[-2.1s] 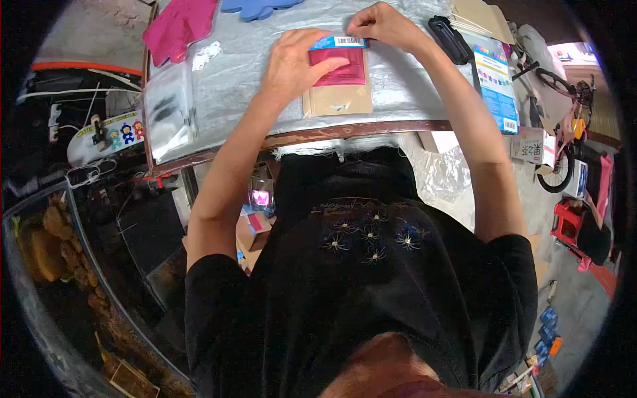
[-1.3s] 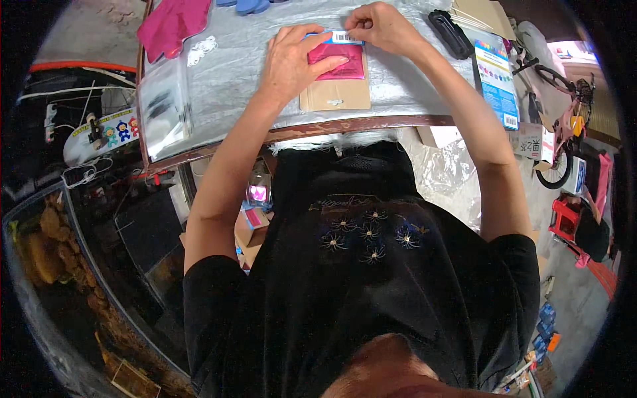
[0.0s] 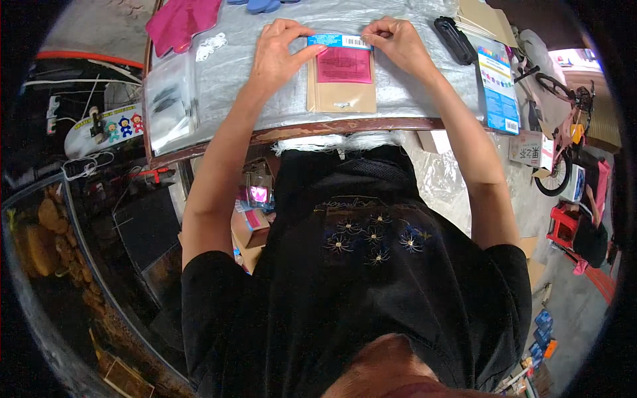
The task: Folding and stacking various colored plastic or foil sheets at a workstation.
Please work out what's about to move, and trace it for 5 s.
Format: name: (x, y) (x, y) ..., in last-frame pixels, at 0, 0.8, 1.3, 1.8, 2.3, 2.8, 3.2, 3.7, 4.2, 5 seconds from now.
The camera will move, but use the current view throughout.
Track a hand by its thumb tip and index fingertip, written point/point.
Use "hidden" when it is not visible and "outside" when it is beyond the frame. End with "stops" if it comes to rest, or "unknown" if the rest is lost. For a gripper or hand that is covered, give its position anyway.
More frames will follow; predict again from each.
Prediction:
pink item in clear packet with cardboard backing and blue label: (341, 73) (345, 78) (345, 78) (342, 79) (343, 79) (386, 95) (398, 123) (386, 113) (389, 111) (376, 131)
left hand: (319, 48)/(311, 33) (316, 42)/(313, 28) (316, 47)/(315, 41) (304, 57)/(312, 48) (329, 42)/(304, 32) (374, 50)/(372, 37) (368, 68)/(369, 49) (348, 66)/(364, 65) (356, 58)/(374, 58) (340, 103)/(345, 101)
right hand: (364, 37)/(364, 35) (365, 42)/(367, 39) (371, 48)/(365, 40) (388, 66)/(368, 48) (402, 72)/(376, 49) (428, 69)/(417, 78) (444, 89)/(433, 81) (433, 121)/(422, 114) (421, 127)/(415, 115) (418, 92)/(406, 82)

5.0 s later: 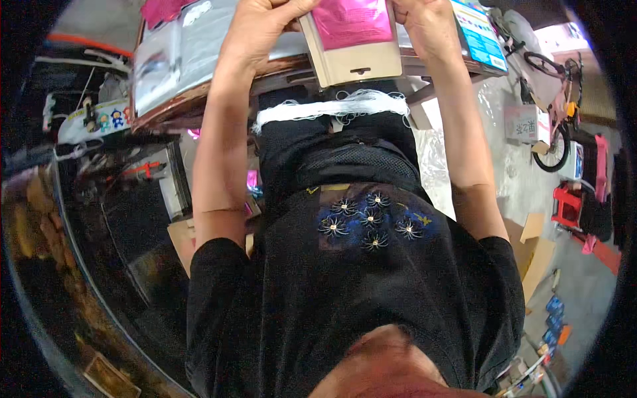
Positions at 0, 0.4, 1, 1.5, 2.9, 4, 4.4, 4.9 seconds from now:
pink item in clear packet with cardboard backing and blue label: (353, 28) (137, 176) hidden hidden hidden hidden hidden hidden
long bundle of white strings: (333, 107) (333, 107) (333, 107) (333, 107) (333, 107) (333, 116) (343, 116) (344, 103)
left hand: outside (120, 200)/(115, 197) (241, 141)/(240, 135) (245, 144)/(242, 132) outside (279, 88)/(290, 82) (279, 121)/(279, 112) (275, 111)/(275, 104)
right hand: outside (363, 56)/(350, 55) (378, 102)/(373, 102) (395, 104)/(393, 90) (380, 48)/(377, 42) (405, 97)/(403, 90) (417, 115)/(418, 109) (426, 97)/(424, 97)

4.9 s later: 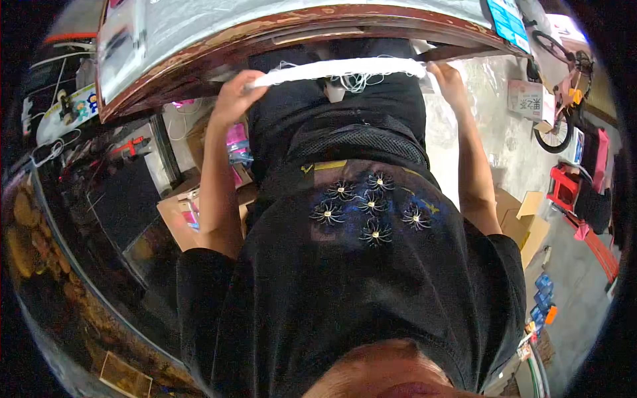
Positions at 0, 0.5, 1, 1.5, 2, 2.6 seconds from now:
long bundle of white strings: (338, 69) (334, 73) (331, 75) (328, 76) (326, 76) (297, 89)
single white string: hidden hidden hidden hidden (287, 68) (272, 21)
left hand: (260, 85)/(260, 77) (274, 63)/(274, 59) (280, 75)/(282, 69) (280, 75)/(280, 73) (266, 74)/(266, 74) (179, 13)/(202, 3)
right hand: (431, 65)/(428, 65) (411, 68)/(412, 56) (407, 68)/(410, 55) (401, 69)/(402, 53) (400, 69)/(397, 53) (282, 10)/(248, 22)

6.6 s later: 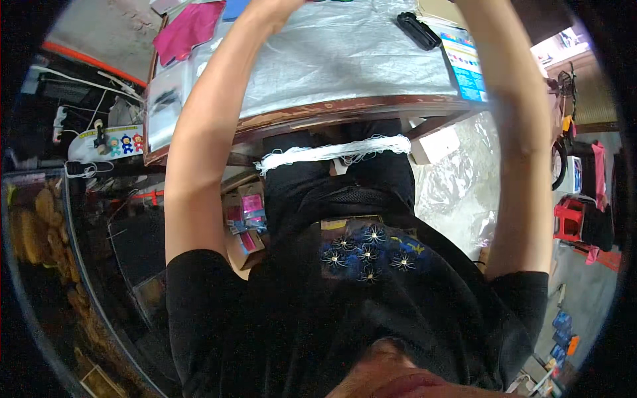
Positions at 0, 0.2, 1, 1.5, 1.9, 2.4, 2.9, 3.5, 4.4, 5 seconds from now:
single white string: hidden (347, 43) (343, 48) (313, 42) (311, 78) (301, 83) hidden hidden (232, 32) (235, 27)
left hand: outside (311, 49)/(310, 35) (337, 42)/(330, 19) (271, 32)/(291, 29) (281, 27)/(329, 21) (268, 45)/(320, 40) (299, 45)/(329, 23) (287, 49)/(305, 28) (242, 38)/(221, 34) (242, 30)/(218, 25)

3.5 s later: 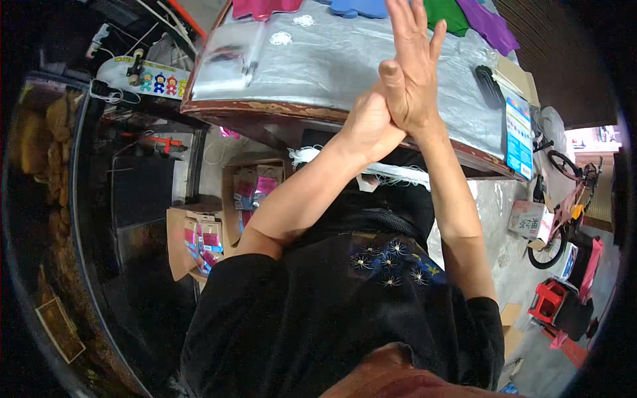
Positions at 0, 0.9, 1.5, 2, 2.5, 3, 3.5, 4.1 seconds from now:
left hand: (392, 63)/(405, 48) (321, 28)/(301, 16) (324, 21)/(302, 6) (323, 20)/(300, 5) (310, 32)/(307, 24) (346, 160)/(349, 154) (351, 156)/(352, 154) (386, 145)/(388, 148)
right hand: (383, 74)/(389, 3) (457, 101)/(463, 89) (453, 105)/(459, 93) (456, 106)/(459, 97) (458, 121)/(457, 113) (438, 189)/(437, 174) (436, 188)/(437, 174) (414, 146)/(401, 129)

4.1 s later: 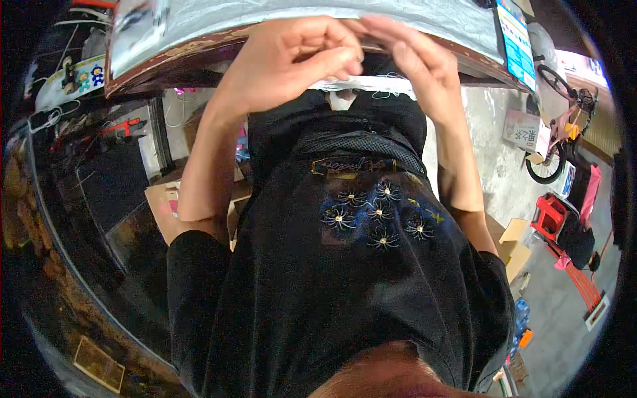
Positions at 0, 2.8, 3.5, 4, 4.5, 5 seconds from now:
left hand: (348, 48)/(353, 52) outside outside outside outside outside

